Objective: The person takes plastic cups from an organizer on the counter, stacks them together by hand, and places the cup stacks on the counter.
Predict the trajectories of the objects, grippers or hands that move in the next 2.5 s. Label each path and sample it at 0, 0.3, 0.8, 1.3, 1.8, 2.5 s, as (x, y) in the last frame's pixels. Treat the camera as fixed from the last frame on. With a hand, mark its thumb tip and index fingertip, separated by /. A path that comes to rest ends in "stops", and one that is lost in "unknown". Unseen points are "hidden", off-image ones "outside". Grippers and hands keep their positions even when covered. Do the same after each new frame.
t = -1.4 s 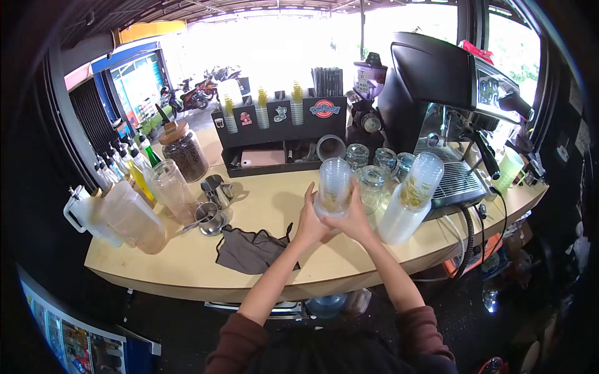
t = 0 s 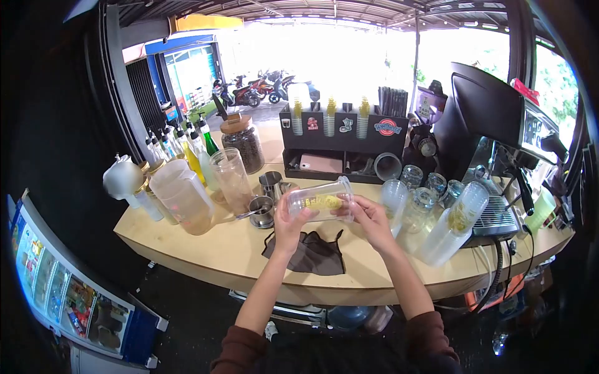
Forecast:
stack of clear plastic cups with yellow print: (320, 202) (325, 203) (322, 194) (304, 158) (286, 87) (298, 95)
left hand: (308, 209)/(298, 188) (315, 211)/(306, 188) (317, 202)/(312, 181) (311, 185)/(300, 148) (282, 135)/(278, 109) (274, 145)/(282, 111)
right hand: (349, 205)/(339, 197) (354, 206)/(343, 197) (342, 217)/(335, 206) (298, 175)/(300, 136) (285, 83)/(290, 60) (285, 91)/(291, 75)

